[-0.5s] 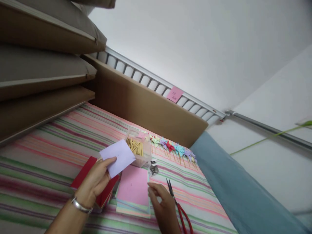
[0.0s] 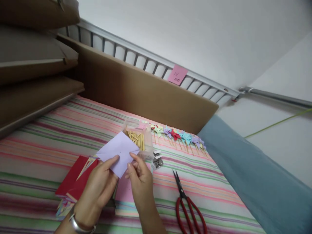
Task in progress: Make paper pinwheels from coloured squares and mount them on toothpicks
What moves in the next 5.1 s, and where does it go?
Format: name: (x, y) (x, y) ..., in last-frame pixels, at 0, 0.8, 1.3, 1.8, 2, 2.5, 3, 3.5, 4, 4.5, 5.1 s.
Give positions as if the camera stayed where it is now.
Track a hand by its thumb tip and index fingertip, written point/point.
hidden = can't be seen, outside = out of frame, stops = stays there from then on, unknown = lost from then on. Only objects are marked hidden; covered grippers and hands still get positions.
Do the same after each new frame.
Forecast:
lavender paper square: (118, 153) (123, 156) (141, 151) (123, 157) (124, 159) (123, 158) (129, 162) (130, 163) (129, 165) (135, 176) (136, 172)
left hand: (121, 156)/(122, 145) (122, 158)/(125, 151) (136, 172)/(140, 169) (130, 164)/(130, 157) (126, 162)/(128, 154) (126, 162)/(124, 156) (133, 166)/(130, 155) (133, 167)/(135, 161) (133, 168)/(131, 159) (138, 179)/(136, 170) (137, 171)/(136, 171)
right hand: (130, 164)/(129, 154) (128, 171)/(127, 172) (152, 161)/(149, 161) (137, 171)/(130, 168) (138, 175)/(129, 172) (129, 177)/(124, 176) (131, 172)/(130, 173) (134, 169)/(134, 173) (134, 170)/(133, 173) (139, 179)/(140, 156) (138, 171)/(140, 156)

